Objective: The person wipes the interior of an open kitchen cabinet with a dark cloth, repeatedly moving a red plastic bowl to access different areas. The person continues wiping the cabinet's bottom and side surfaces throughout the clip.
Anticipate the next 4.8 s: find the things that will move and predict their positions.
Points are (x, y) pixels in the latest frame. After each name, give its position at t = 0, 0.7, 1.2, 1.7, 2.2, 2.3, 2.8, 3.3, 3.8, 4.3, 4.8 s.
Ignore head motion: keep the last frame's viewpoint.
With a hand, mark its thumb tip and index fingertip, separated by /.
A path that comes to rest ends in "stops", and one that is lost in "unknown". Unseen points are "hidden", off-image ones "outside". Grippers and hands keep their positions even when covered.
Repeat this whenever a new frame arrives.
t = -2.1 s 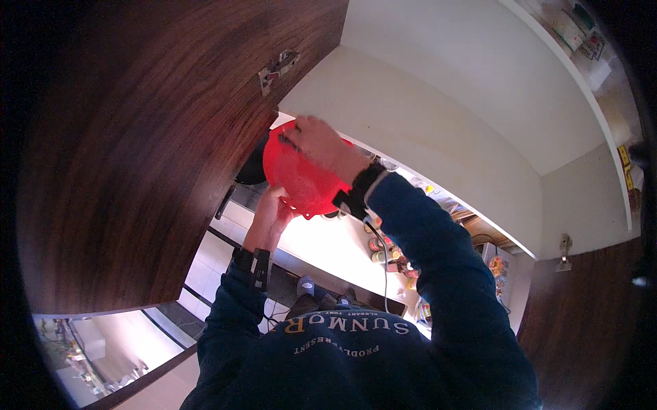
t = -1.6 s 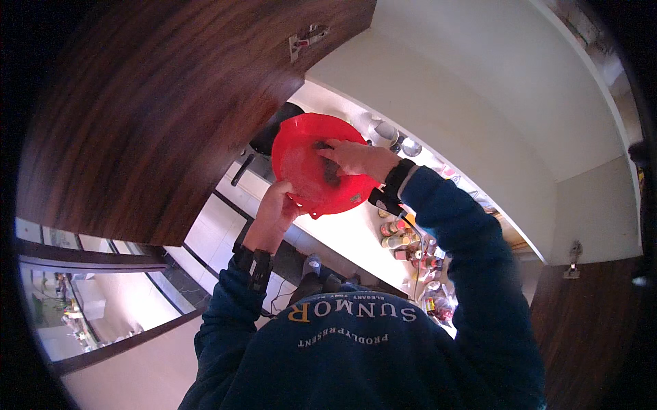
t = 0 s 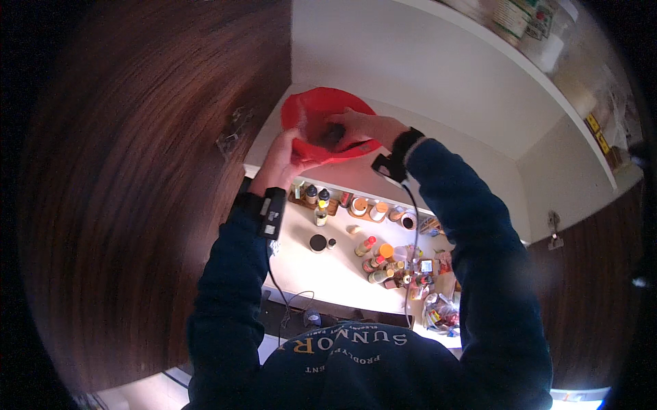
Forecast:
dark gray cloth: (333, 134) (328, 97) (301, 83) hidden hidden hidden (303, 95) (334, 87) (461, 187) (402, 162) (405, 173)
left hand: (302, 130)/(309, 124) (274, 87)/(269, 94) (320, 117)/(305, 81) (311, 121)/(309, 102) (315, 122)/(310, 106) (318, 121)/(312, 105) (277, 61)/(315, 76) (294, 53)/(333, 73) (384, 177)/(375, 161) (359, 169)/(355, 152) (374, 142)/(365, 135)
right hand: (334, 149)/(321, 131) (322, 95)/(324, 92) (282, 80)/(307, 84) (282, 99)/(285, 101) (290, 102)/(293, 103) (289, 101)/(293, 102) (300, 82)/(311, 82) (327, 86)/(343, 79) (455, 184)/(460, 181) (402, 167)/(406, 161) (410, 180)/(411, 166)

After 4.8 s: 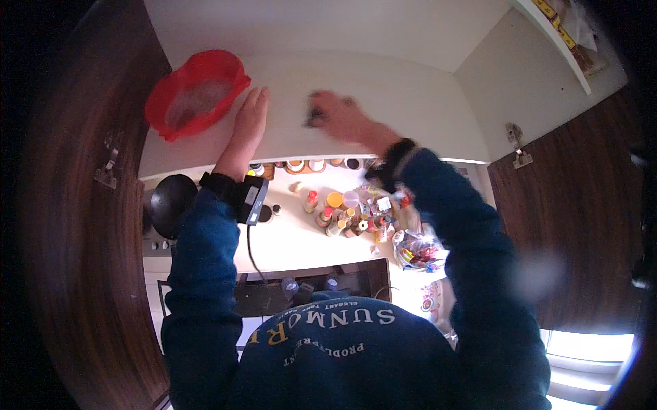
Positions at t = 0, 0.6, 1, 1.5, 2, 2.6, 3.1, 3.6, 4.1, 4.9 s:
dark gray cloth: (314, 114) (328, 124) (286, 122) (342, 108) (412, 105) (276, 79) (326, 64) (370, 75) (269, 71) (356, 67)
left hand: (263, 92)/(258, 88) (247, 82)/(251, 82) (248, 88)/(251, 86) (237, 87)/(244, 81) (244, 90)/(241, 85) (240, 88)/(235, 84) (307, 62)/(291, 61) (404, 90)/(387, 79) (266, 100)/(252, 95) (254, 99)/(247, 90)
right hand: (321, 120)/(319, 104) (326, 133)/(327, 115) (288, 128)/(289, 111) (335, 117)/(339, 104) (402, 111)/(405, 92) (279, 87)/(280, 72) (316, 81)/(319, 73) (360, 95)/(357, 85) (256, 100)/(254, 76) (333, 84)/(335, 68)

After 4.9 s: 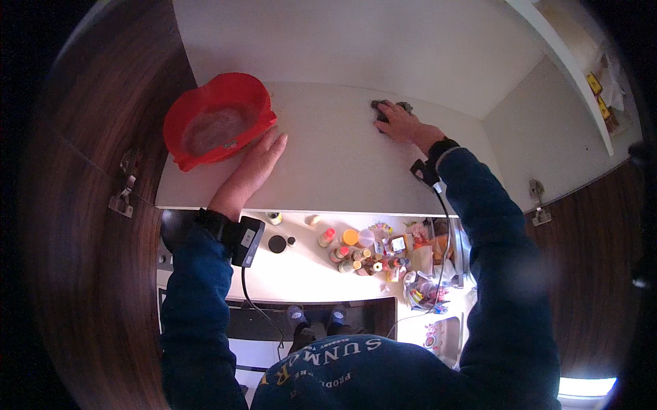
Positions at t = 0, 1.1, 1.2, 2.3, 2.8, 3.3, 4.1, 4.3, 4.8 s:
dark gray cloth: (388, 111) (273, 83) (280, 86) (280, 102) (273, 91) (273, 80) (444, 113) (338, 113) (460, 134)
left hand: (284, 139)/(276, 126) (274, 161)/(266, 124) (274, 162)/(267, 123) (276, 165)/(272, 125) (274, 165)/(272, 125) (271, 165)/(269, 127) (264, 166)/(265, 129) (264, 162)/(263, 127) (272, 158)/(268, 124)
right hand: (364, 126)/(366, 109) (263, 112)/(253, 104) (274, 114)/(264, 107) (279, 110)/(274, 107) (275, 106)/(273, 105) (274, 99)/(270, 95) (428, 123)/(430, 124) (326, 135)/(333, 131) (437, 150)/(437, 142)

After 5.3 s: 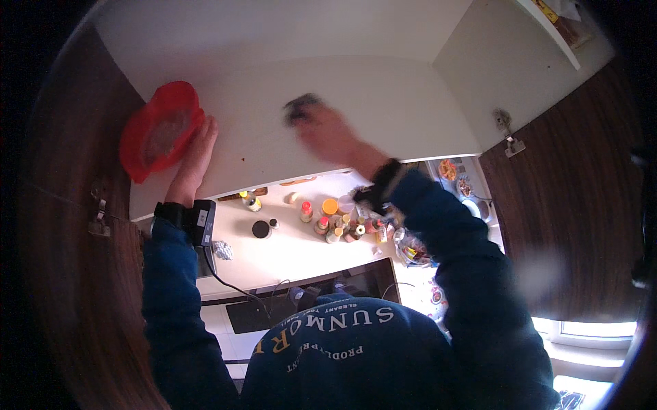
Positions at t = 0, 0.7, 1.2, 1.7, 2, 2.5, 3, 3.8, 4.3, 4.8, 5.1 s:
red plastic bowl: (161, 132) (161, 132) (161, 132) (161, 132) (161, 132) (161, 132) (161, 132) (162, 130) (165, 121) (241, 79) (321, 66)
dark gray cloth: (301, 109) (262, 133) (432, 121) (441, 94) (421, 64) (323, 63) (349, 90) (222, 134) (428, 114) (284, 128) (379, 113)
left hand: (211, 126)/(208, 120) (211, 125)/(204, 116) (216, 121)/(209, 112) (216, 117)/(210, 110) (213, 127)/(206, 119) (217, 128)/(208, 119) (209, 126)/(201, 120) (142, 153)/(164, 149) (155, 141)/(163, 133) (242, 118)/(239, 109) (315, 107)/(308, 97)
right hand: (306, 136)/(304, 126) (254, 165)/(248, 153) (436, 136)/(436, 117) (446, 107)/(447, 106) (426, 72)/(426, 68) (320, 73)/(327, 68) (356, 103)/(349, 97) (209, 164)/(212, 143) (426, 125)/(429, 112) (273, 163)/(274, 143) (379, 129)/(380, 118)

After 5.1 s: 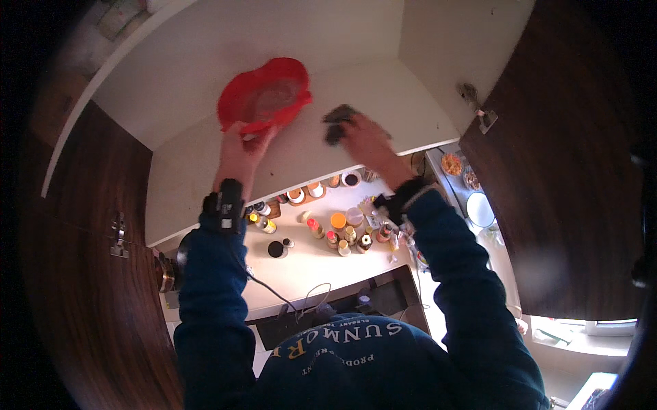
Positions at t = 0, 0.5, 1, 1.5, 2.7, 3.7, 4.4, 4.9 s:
red plastic bowl: (264, 97) (326, 84) stops
dark gray cloth: (341, 123) (383, 119) (284, 140) (193, 142) (150, 210) (155, 203) (213, 178) (185, 194)
left hand: (268, 135)/(263, 126) (337, 108)/(329, 100) (236, 130)/(241, 128) (143, 210)/(148, 207) (134, 254)/(141, 242) (144, 231)/(144, 225) (182, 231)/(182, 217) (177, 220)/(179, 211)
right hand: (344, 139)/(344, 127) (376, 145)/(379, 125) (280, 168)/(283, 142) (189, 167)/(193, 143) (156, 243)/(156, 223) (161, 231)/(160, 225) (223, 194)/(211, 186) (195, 198)/(192, 194)

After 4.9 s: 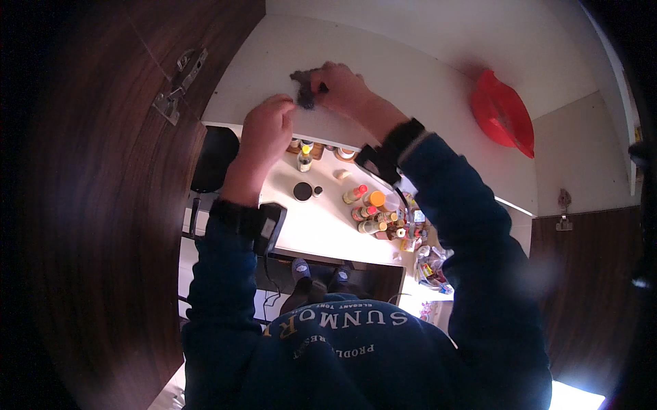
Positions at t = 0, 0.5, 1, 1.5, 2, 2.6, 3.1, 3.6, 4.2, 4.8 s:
dark gray cloth: (307, 87) (274, 92) (263, 99) (257, 50) (233, 104) (315, 54) (268, 22) (371, 37) (287, 19) (439, 68)
left hand: (284, 110)/(292, 101) (252, 77)/(252, 70) (216, 98)/(219, 87) (217, 137)/(208, 122) (222, 136)/(215, 133) (244, 77)/(240, 70) (242, 94)/(238, 82) stops
right hand: (317, 101)/(316, 94) (290, 106)/(289, 100) (278, 111)/(274, 107) (252, 59)/(256, 53) (247, 126)/(242, 113) (314, 63)/(311, 60) (271, 30)/(266, 27) (376, 46)/(375, 42) (275, 34)/(287, 32) (429, 78)/(431, 76)

